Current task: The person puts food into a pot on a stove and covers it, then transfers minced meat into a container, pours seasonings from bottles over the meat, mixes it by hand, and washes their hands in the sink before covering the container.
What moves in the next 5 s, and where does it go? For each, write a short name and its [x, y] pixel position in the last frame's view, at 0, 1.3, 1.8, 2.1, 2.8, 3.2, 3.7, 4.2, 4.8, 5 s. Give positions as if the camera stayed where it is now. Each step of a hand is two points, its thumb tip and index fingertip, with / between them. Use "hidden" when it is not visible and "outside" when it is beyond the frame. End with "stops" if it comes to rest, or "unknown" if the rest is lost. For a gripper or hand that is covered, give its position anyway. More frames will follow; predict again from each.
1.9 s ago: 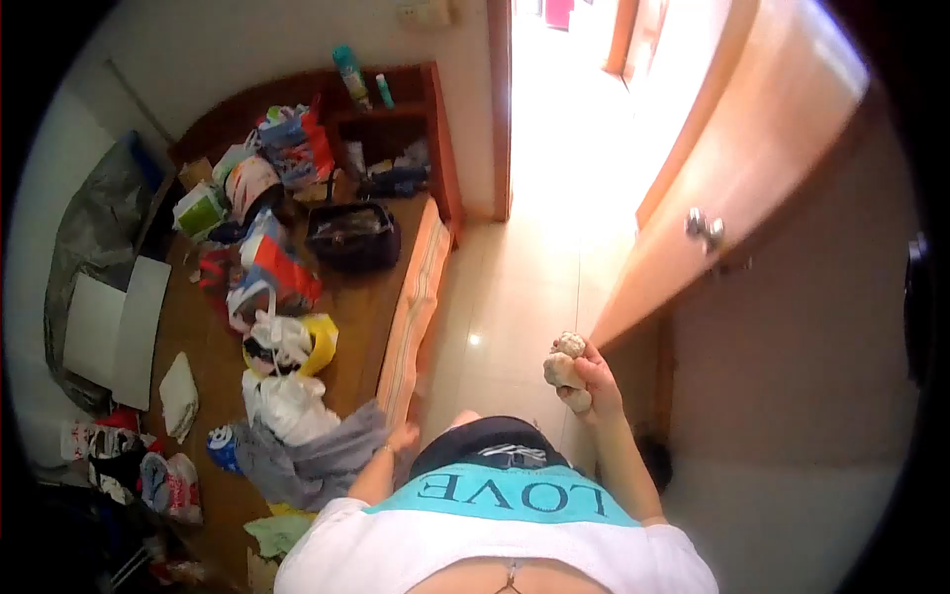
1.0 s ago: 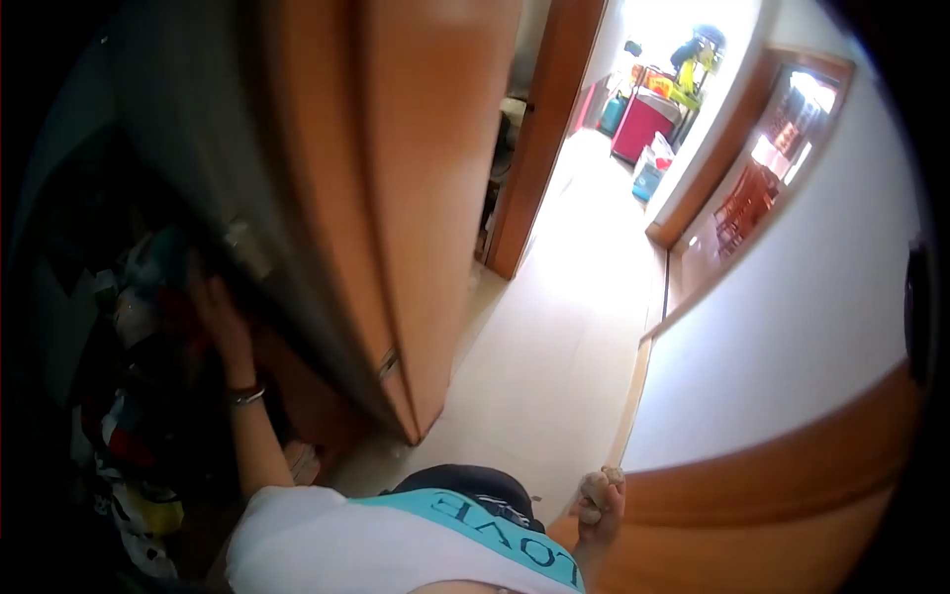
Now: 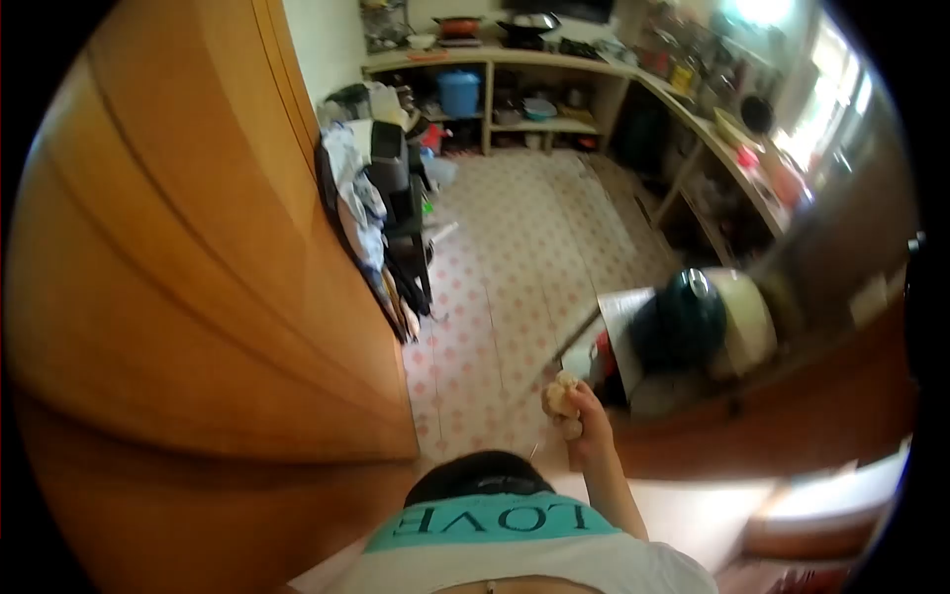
handful of dried mushrooms: [563, 402] [509, 79] [481, 18] [466, 24] [455, 20] [455, 20] [455, 20] hidden hidden hidden
glass pot lid with orange rim: [423, 55] [423, 55] [423, 55] [423, 55] [423, 55] [427, 56] [425, 31] [457, 16] stops
left hand: [390, 440]/[386, 430] [458, 192]/[458, 200] [438, 121]/[437, 126] [455, 131]/[456, 135] [430, 113]/[427, 115] [436, 118]/[439, 121] [439, 126]/[442, 128] [437, 129]/[440, 129] [430, 114]/[431, 116] [430, 123]/[431, 125]
right hand: [570, 391]/[565, 378] [507, 69]/[505, 73] [479, 13]/[478, 15] [461, 21]/[461, 22] [449, 24]/[447, 24] [436, 50]/[434, 49] [438, 20]/[432, 20] [462, 10]/[463, 9] stops

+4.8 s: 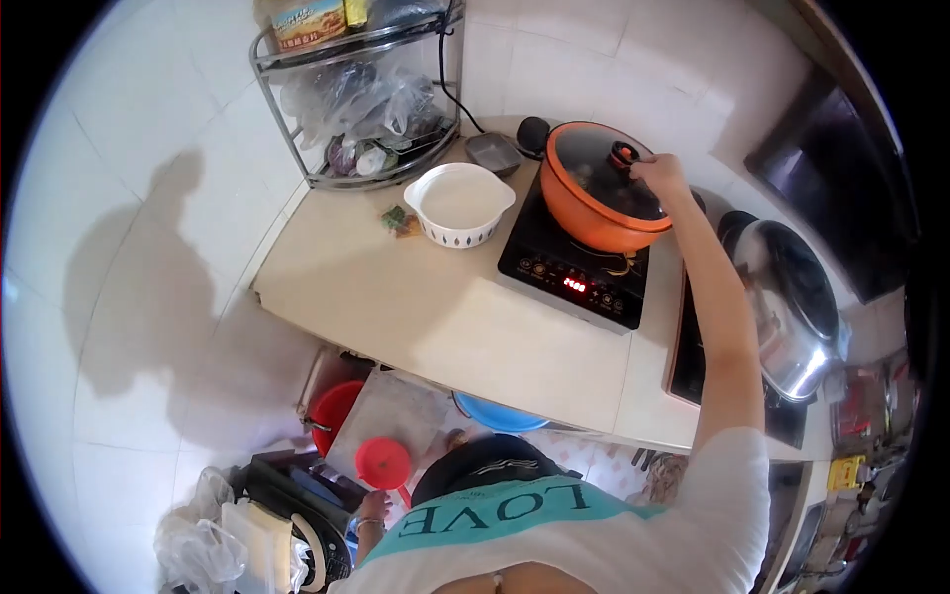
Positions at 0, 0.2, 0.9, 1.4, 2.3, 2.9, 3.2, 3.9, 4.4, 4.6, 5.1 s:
left hand: [383, 493]/[388, 491] [386, 491]/[390, 488] [436, 444]/[432, 446] [620, 499]/[616, 503] [752, 527]/[750, 526] [798, 590]/[796, 591] unknown
right hand: [630, 171]/[641, 177] [635, 168]/[648, 168] [650, 544]/[658, 539] outside unknown

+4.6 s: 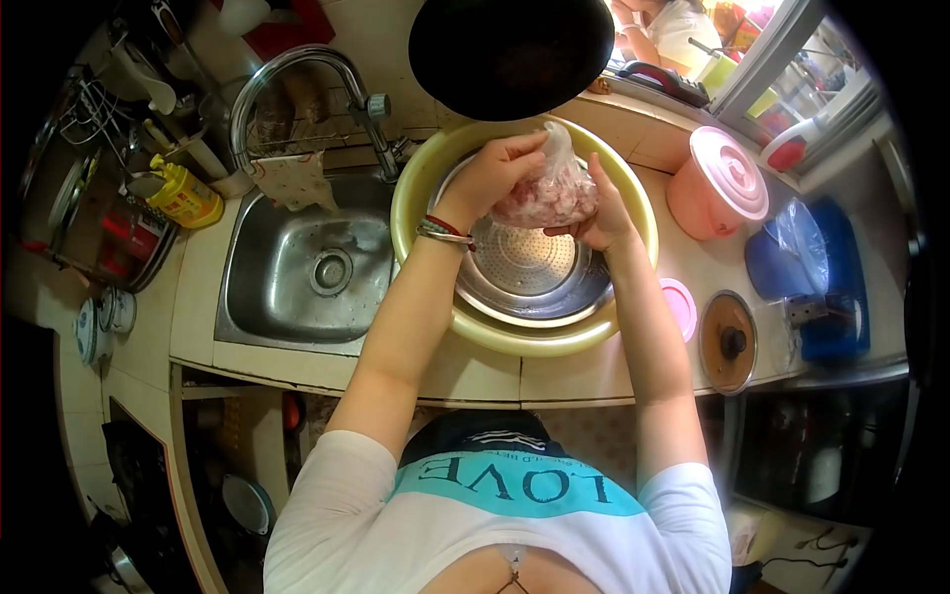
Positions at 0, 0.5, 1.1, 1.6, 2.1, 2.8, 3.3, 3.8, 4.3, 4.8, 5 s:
clear plastic bag: [552, 181] [556, 184] [557, 202] [562, 208] [562, 208] [563, 213] [533, 244] [556, 231] [549, 220] [536, 231] [546, 235]
minced meat: [551, 196] [554, 200] [548, 221] [565, 223] [566, 222] [564, 225] [536, 261] [558, 250] [536, 240] [524, 252] [537, 259]
small round pink lid: [677, 309] [677, 309] [671, 312] [666, 316] [703, 352] [686, 363] stops
left hand: [541, 156]/[551, 139] [558, 166]/[560, 132] [544, 196]/[547, 129] [549, 201]/[561, 140] [540, 206]/[562, 171] [545, 184]/[538, 184] [548, 190]/[547, 196] [542, 207]/[542, 214] [545, 198]/[544, 201] [550, 210]/[549, 214] [564, 220]/[557, 225]
right hand: [595, 154]/[542, 168] [581, 171]/[553, 176] [664, 314]/[687, 274] [646, 343]/[679, 287] [683, 350]/[706, 341] [702, 315]/[709, 304] [551, 197]/[545, 197] [588, 176]/[574, 162] [551, 203]/[551, 210] [558, 204]/[560, 205] [567, 204]/[568, 203]

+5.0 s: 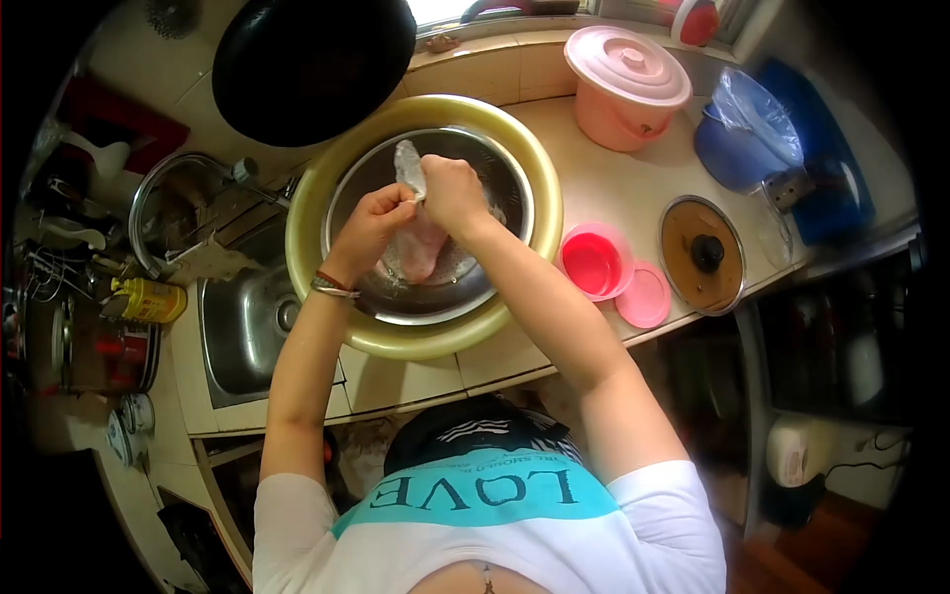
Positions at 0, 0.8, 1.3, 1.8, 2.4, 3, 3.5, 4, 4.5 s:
clear plastic bag: [416, 223] [400, 196] [405, 214] [399, 219] [396, 209] [394, 187] [446, 147] [566, 120] [628, 160]
minced meat: [417, 249] [401, 220] [405, 231] [398, 237] [392, 230] [396, 204] [450, 166] [581, 139] [633, 178]
left hand: [414, 203]/[411, 210] [399, 183]/[374, 204] [388, 194]/[379, 204] [361, 188]/[353, 180] [350, 189]/[344, 183] [357, 179]/[385, 167] [414, 114]/[451, 119] [562, 61]/[590, 85] [625, 115]/[633, 133]
right hand: [428, 181]/[430, 180] [403, 175]/[410, 178] [400, 198]/[404, 203] [398, 193]/[412, 198] [432, 191]/[433, 184] [437, 172]/[423, 176] [501, 125]/[473, 125] [617, 114]/[581, 107] [668, 162]/[637, 154]

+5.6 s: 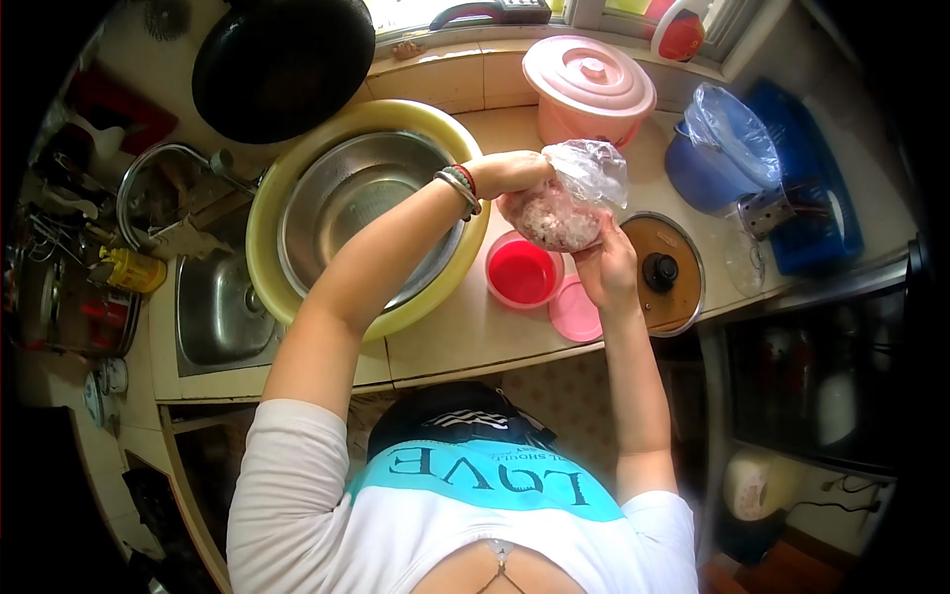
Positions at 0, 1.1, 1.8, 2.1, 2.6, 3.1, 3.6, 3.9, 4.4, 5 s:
clear plastic bag: [572, 193] [570, 205] [571, 191] [563, 197] [566, 205] [569, 217] [561, 216] [560, 247] [555, 236] [561, 255]
minced meat: [555, 218] [535, 259] [521, 277] stops
left hand: [544, 183]/[550, 191] [561, 195]/[572, 202] [557, 192]/[552, 188] [546, 187]/[561, 190] [552, 199]/[566, 193] [539, 210]/[538, 205] [532, 218]/[545, 216] [530, 236]/[548, 232] [524, 228]/[547, 222] [519, 243]/[528, 239]
right hand: [610, 210]/[580, 200] [581, 217]/[564, 205] [577, 218]/[566, 207] [569, 217]/[558, 212] [577, 213]/[563, 209] [577, 220]/[562, 217] [566, 226]/[551, 230] [563, 236]/[554, 224] [562, 230]/[556, 225] [573, 243]/[570, 242]

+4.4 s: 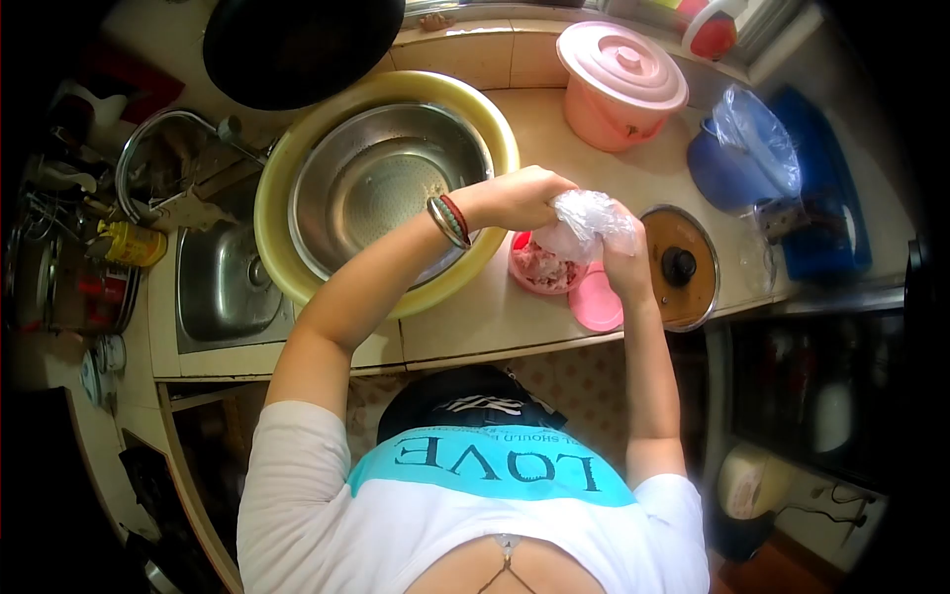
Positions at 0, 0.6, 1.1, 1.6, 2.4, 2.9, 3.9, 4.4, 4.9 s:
clear plastic bag: [586, 224] [589, 244] [589, 194] [601, 196] [602, 182] [570, 168] [582, 172] [755, 134] hidden
left hand: [555, 213]/[578, 209] [547, 228]/[555, 224] [573, 189]/[572, 199] [589, 199]/[597, 205] [590, 189]/[588, 182] [560, 154]/[559, 180] [547, 185]/[538, 181] [555, 218]/[572, 189] [573, 309]/[548, 219]
right hand: [594, 219]/[588, 212] [602, 233]/[599, 231] [586, 240]/[578, 231] [605, 225]/[591, 221] [590, 215]/[580, 227] [584, 207]/[576, 219] [583, 196]/[580, 191] [750, 144]/[750, 154] [740, 180]/[740, 171]

